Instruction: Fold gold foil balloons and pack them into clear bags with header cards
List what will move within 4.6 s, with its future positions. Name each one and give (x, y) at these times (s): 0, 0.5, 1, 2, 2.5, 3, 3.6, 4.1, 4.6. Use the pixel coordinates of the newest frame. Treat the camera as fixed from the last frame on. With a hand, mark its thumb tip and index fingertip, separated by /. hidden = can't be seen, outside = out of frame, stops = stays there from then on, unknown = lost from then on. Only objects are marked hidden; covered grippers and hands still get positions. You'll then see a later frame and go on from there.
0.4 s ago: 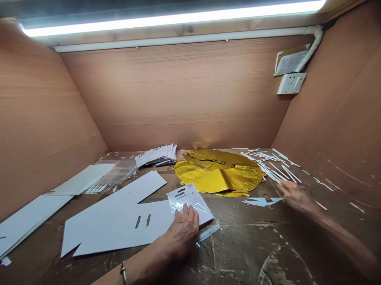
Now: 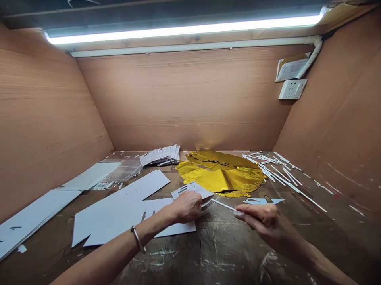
bagged balloon pack with white header card: (193, 195) (195, 199) (196, 203) (201, 212) (202, 213) (202, 212) (200, 207) (200, 207) (203, 220)
left hand: (197, 205)/(197, 209) (202, 216)/(203, 215) (202, 222)/(203, 223) (209, 224)/(205, 203) (210, 224)/(206, 203) (208, 223)/(208, 202) (202, 222)/(208, 201) (203, 218)/(204, 200) (219, 266)/(216, 228)
right hand: (238, 215)/(234, 216) (216, 198)/(219, 198) (214, 206)/(215, 207) (226, 233)/(226, 239) unknown

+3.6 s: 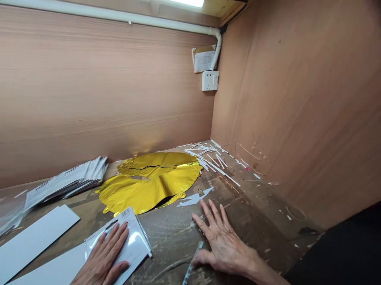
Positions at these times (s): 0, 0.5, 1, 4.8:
bagged balloon pack with white header card: (119, 245) (123, 242) (98, 283) (83, 176)
left hand: (125, 263)/(130, 231) (128, 255)/(132, 227) outside/(126, 277) unknown

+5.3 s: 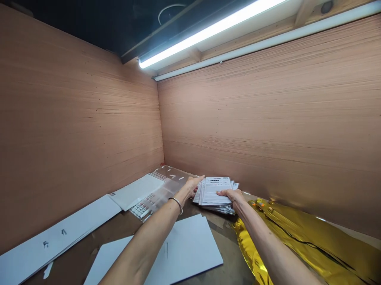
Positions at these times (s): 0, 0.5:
bagged balloon pack with white header card: (215, 191) (228, 192)
right hand: (223, 186)/(223, 188) (228, 196)/(231, 193)

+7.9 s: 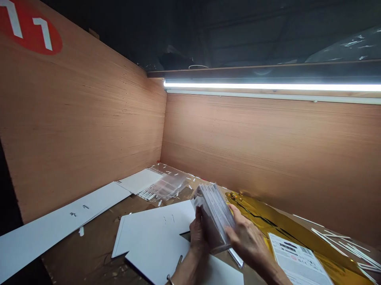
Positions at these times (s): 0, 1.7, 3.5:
stack of packaged balloons: (213, 216) (229, 229) (254, 259)
right hand: (230, 226)/(227, 207) (229, 265)/(223, 244) unknown

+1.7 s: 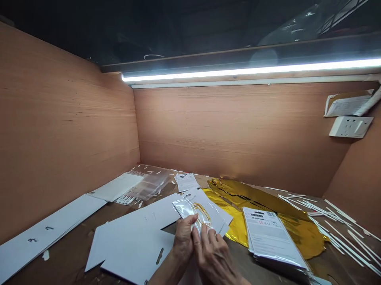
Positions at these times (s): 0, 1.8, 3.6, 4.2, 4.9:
stack of packaged balloons: (201, 214) (225, 234) (183, 218) (184, 212) (229, 255)

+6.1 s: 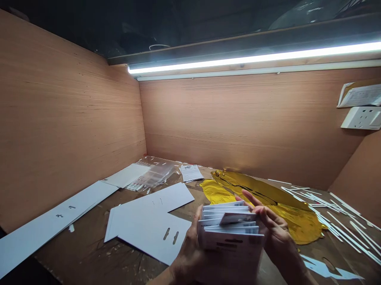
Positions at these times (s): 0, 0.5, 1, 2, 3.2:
stack of packaged balloons: (231, 240) (229, 240) (228, 243) (223, 240) (237, 248)
left hand: (226, 248)/(215, 207) (223, 238)/(225, 227) (236, 242)/(231, 225) (222, 241)/(226, 223) (233, 256)/(223, 228)
right hand: (260, 209)/(253, 216) (260, 206)/(250, 206) (255, 210)/(243, 213) (274, 198)/(268, 195) (251, 282)/(260, 224)

